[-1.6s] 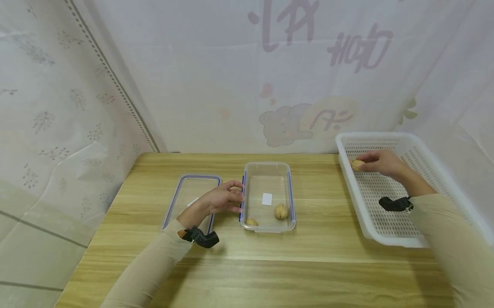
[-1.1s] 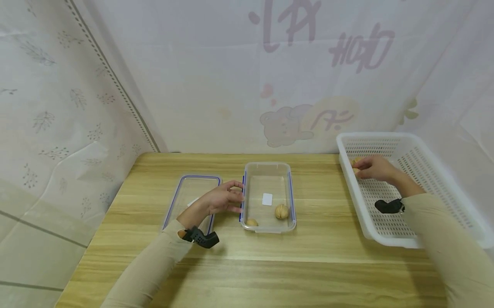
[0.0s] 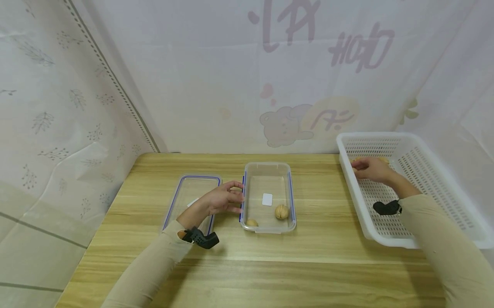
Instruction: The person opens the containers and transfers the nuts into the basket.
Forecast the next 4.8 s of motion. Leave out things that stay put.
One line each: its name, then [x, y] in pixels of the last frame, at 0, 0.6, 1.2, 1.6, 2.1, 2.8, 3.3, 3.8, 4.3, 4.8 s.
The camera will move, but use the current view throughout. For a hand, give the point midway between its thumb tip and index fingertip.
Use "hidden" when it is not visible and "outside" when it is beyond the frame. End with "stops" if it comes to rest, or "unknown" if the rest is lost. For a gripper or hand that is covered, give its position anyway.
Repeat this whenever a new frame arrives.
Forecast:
right hand: [348, 170] [355, 158] [355, 153] [347, 152] [329, 157] [306, 163] [287, 168] [274, 174] [262, 187] [259, 199]

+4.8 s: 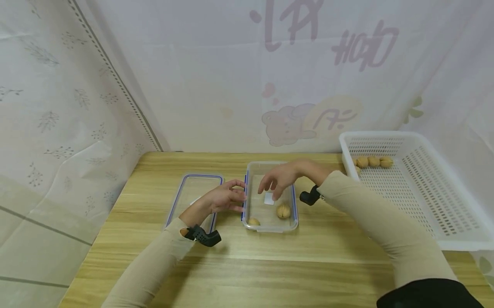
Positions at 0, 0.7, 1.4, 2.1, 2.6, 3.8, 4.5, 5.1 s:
large light brown walnut: [284, 211] [284, 211] [283, 212] [275, 195] [290, 178] [364, 159] [371, 166] [367, 171]
right hand: [261, 198] [274, 212] [277, 215] [268, 200] [281, 181] [359, 156] [365, 164] [363, 170]

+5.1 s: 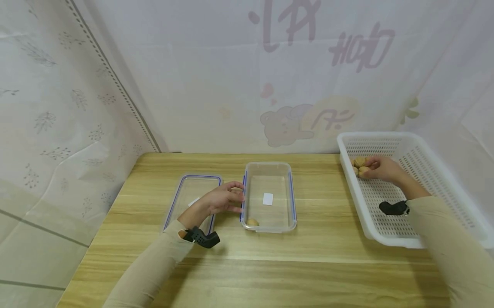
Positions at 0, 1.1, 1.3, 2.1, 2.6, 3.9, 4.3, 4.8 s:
right hand: [360, 171] [362, 161] [362, 156] [335, 152] [309, 158] [248, 199] [246, 213] [247, 223]

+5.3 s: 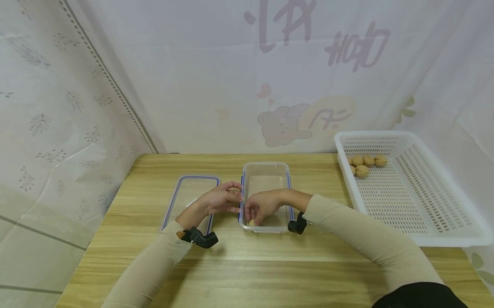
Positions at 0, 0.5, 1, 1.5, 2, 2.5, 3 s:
small light brown walnut: [253, 222] [254, 220] [258, 211] [267, 197] [289, 174] [323, 159] [354, 155]
right hand: [246, 225] [247, 223] [250, 213] [259, 199] [282, 174] [315, 158] [348, 150]

